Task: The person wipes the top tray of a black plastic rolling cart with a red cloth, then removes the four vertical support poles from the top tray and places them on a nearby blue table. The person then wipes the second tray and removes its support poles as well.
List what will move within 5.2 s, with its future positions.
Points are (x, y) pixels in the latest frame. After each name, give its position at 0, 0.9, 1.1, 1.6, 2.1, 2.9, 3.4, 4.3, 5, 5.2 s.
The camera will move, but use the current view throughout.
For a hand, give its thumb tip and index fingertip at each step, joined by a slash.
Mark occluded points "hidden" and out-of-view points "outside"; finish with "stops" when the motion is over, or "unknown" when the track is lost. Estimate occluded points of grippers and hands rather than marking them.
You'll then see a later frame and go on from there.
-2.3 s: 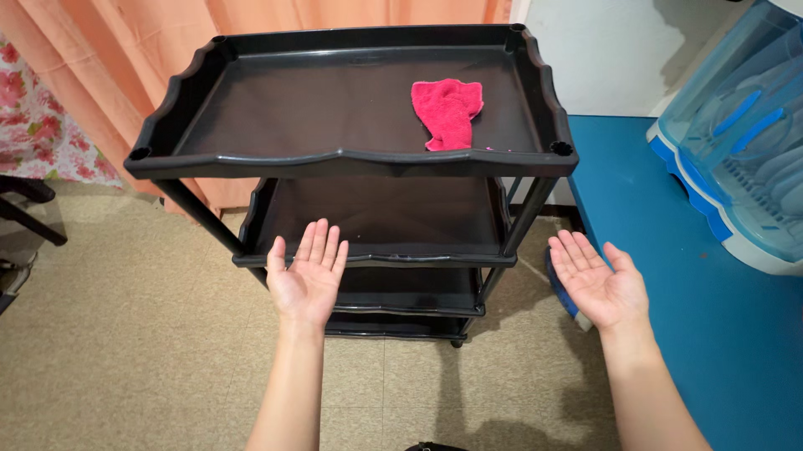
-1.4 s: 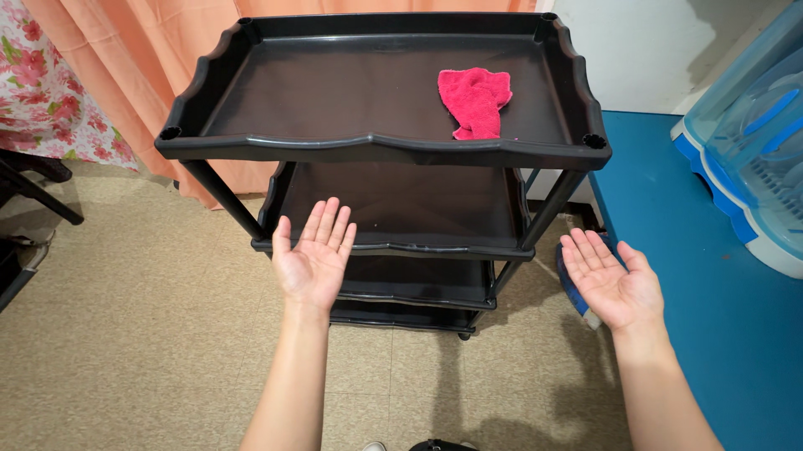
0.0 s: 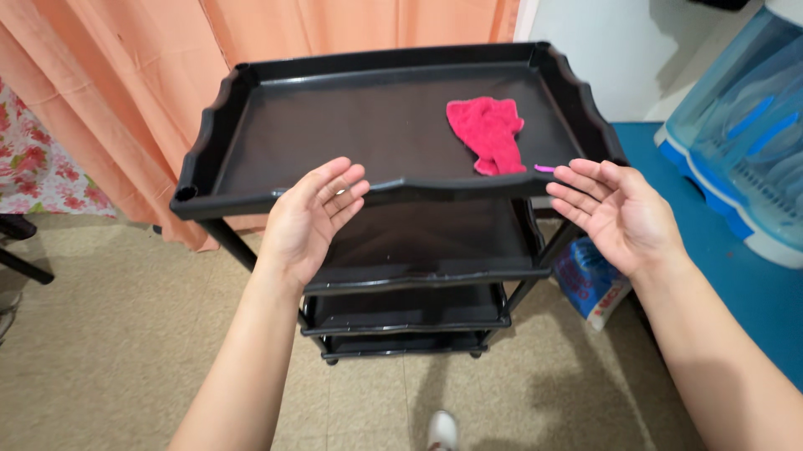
red cloth: (487, 132) (484, 136) (505, 138) (285, 182) (365, 148) (520, 116) (356, 136) (342, 103) (295, 120) (302, 102)
black plastic rolling cart: (401, 194) (401, 194) (401, 194) (434, 191) (430, 191) (412, 184) (415, 180) (409, 170) (386, 168) (385, 165)
left hand: (322, 166)/(347, 162) (353, 180)/(354, 167) (293, 174)/(286, 158) (220, 202)/(235, 204) (241, 157)/(218, 142) (249, 180)/(219, 128) (261, 166)/(217, 121) (257, 141)/(233, 118) (244, 116)/(233, 114) (235, 110)/(234, 111)
right hand: (607, 162)/(576, 165) (493, 175)/(488, 141) (518, 167)/(512, 144) (299, 166)/(308, 167) (359, 150)/(383, 126) (485, 121)/(510, 113) (347, 140)/(349, 122) (328, 115)/(343, 97) (300, 117)/(289, 100) (295, 112)/(300, 88)

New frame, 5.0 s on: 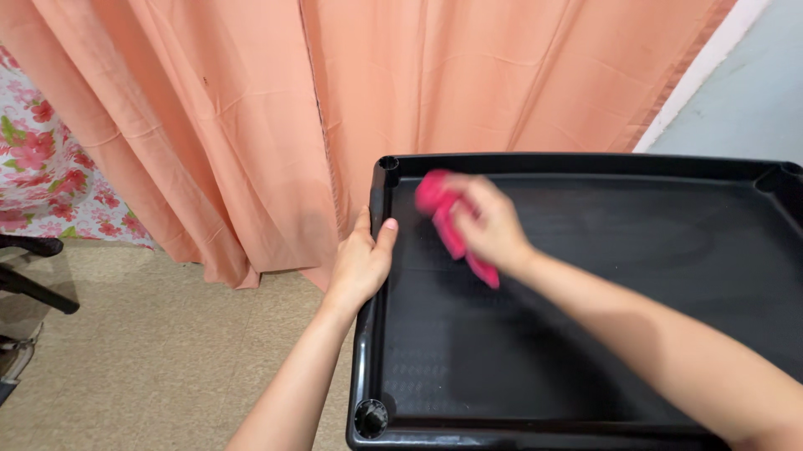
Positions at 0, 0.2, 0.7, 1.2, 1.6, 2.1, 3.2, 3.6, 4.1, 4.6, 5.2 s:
red cloth: (449, 220) (445, 187) (455, 317) outside (715, 352) (734, 332) (714, 382) (646, 344) outside outside outside
black plastic rolling cart: (577, 301) (583, 302) (606, 313) (650, 357) (674, 373) (703, 389) (614, 326) (572, 294) (474, 273) (474, 273) (484, 268)
left hand: (391, 219)/(360, 203) (382, 213)/(363, 199) (390, 214)/(376, 202) (544, 367)/(507, 312) (684, 389)/(653, 412) (552, 434)/(542, 413) (436, 391)/(430, 381) (419, 386)/(381, 364) (600, 448)/(533, 407) outside outside
right hand: (454, 216)/(442, 193) (433, 199)/(443, 169) (458, 332)/(443, 312) (799, 318)/outside (729, 362)/(710, 348) (750, 329)/(712, 285) outside/(544, 403) (635, 358)/(637, 350) outside outside outside/(795, 349)

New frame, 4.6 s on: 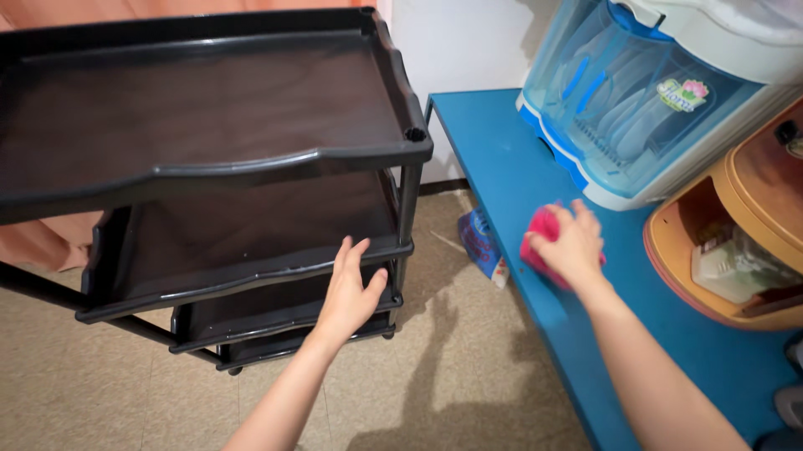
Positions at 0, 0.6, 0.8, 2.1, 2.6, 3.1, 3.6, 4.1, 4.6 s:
red cloth: (550, 244) (567, 256) stops
black plastic rolling cart: (232, 175) (214, 160) (211, 159) (210, 182) (206, 179) (223, 164) (231, 160) (274, 194) (274, 194)
black support pole: (408, 204) (396, 195) (394, 188) (396, 164) (397, 170) (399, 179) (410, 183) (421, 188) (421, 188)
left hand: (383, 271)/(363, 237) (389, 150)/(363, 131) (392, 130)/(356, 129) (399, 105)/(344, 102) (403, 108)/(352, 109) (412, 112)/(361, 108) (428, 156)/(436, 140) (443, 263)/(466, 235) (457, 375)/(480, 340)
right hand: (529, 236)/(547, 207) (384, 176)/(384, 158) (381, 164)/(383, 163) (370, 122)/(376, 135) (378, 143)/(374, 135) (382, 133)/(383, 138) (407, 176)/(413, 162) (479, 299)/(487, 285) (508, 374)/(511, 360)

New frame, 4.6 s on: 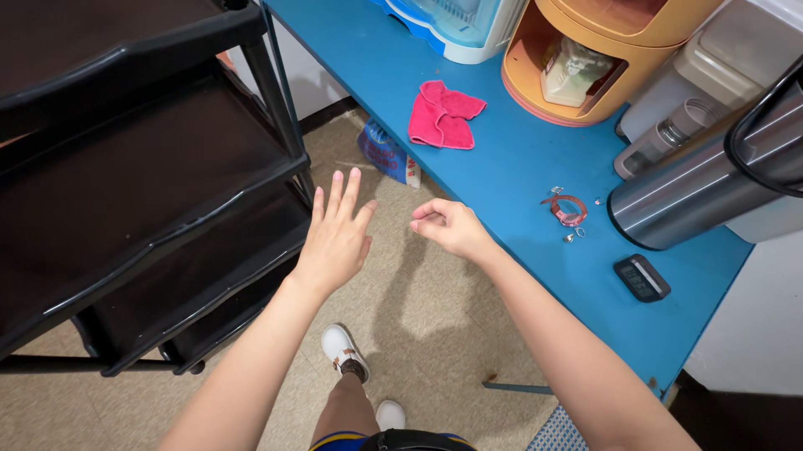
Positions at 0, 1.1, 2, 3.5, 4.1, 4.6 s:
black plastic rolling cart: (138, 169) (43, 150) (44, 158) (61, 141) (49, 135) (60, 139)
black support pole: (272, 94) (269, 107) (247, 80) (251, 64) (240, 56) (242, 56)
left hand: (366, 243)/(373, 204) (256, 42)/(208, 33) outside/(166, 10) outside outside outside
right hand: (414, 227)/(417, 218) (251, 97)/(240, 80) (195, 42)/(204, 48) (211, 27)/(211, 20) (200, 14)/(207, 15) outside/(201, 12)

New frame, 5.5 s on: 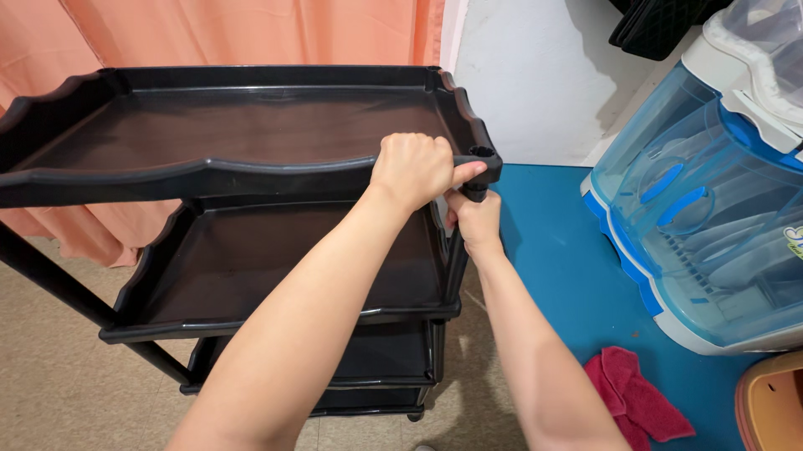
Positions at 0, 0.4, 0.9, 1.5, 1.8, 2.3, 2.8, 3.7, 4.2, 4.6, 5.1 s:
black plastic rolling cart: (276, 225) (273, 230) (274, 224) (278, 224) (281, 222) (275, 221) (278, 218) (295, 217) (286, 221) (281, 225) (280, 227)
left hand: (482, 170)/(426, 168) (451, 185)/(403, 169) (441, 204)/(384, 183) (454, 175)/(389, 174) (452, 178)/(391, 166) (442, 176)/(384, 166) (438, 178)/(380, 166) (462, 173)/(391, 173) (462, 178)/(399, 173) (459, 164)/(389, 168) (484, 185)/(440, 171)
right hand: (446, 189)/(452, 203) (445, 193)/(457, 196) (447, 225)/(442, 218) (447, 186)/(452, 198) (441, 186)/(462, 190) (435, 207)/(449, 207) (451, 221)/(441, 211) (455, 193)/(461, 207) (462, 212)/(457, 208) (451, 186)/(457, 201) (468, 217)/(460, 199)

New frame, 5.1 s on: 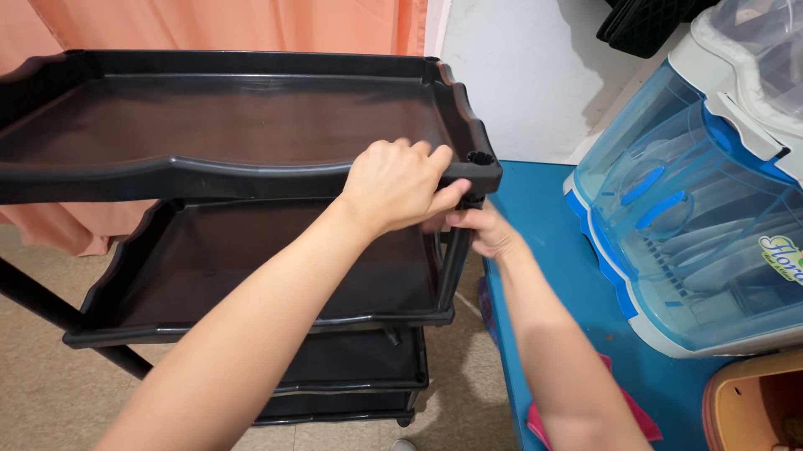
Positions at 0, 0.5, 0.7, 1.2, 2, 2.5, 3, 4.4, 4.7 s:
black plastic rolling cart: (257, 223) (257, 222) (259, 221) (254, 219) (252, 228) (258, 226) (258, 229) (232, 224) (212, 244)
black support pole: (455, 259) (456, 250) (457, 248) (453, 249) (456, 276) (459, 268) (457, 270) (236, 350) (236, 350)
left hand: (469, 185)/(424, 169) (472, 156)/(411, 160) (472, 153)/(412, 158) (474, 162)/(412, 163) (433, 202)/(365, 187) (441, 182)/(366, 180) (439, 183)/(363, 181) (157, 222)/(117, 210) (186, 255)/(140, 240)
right hand: (453, 216)/(445, 197) (438, 181)/(442, 196) (436, 177)/(443, 190) (442, 198)/(448, 202) (447, 224)/(448, 221) (443, 197)/(452, 193) (442, 208)/(446, 221) (453, 215)/(469, 190) (318, 248)/(323, 214)

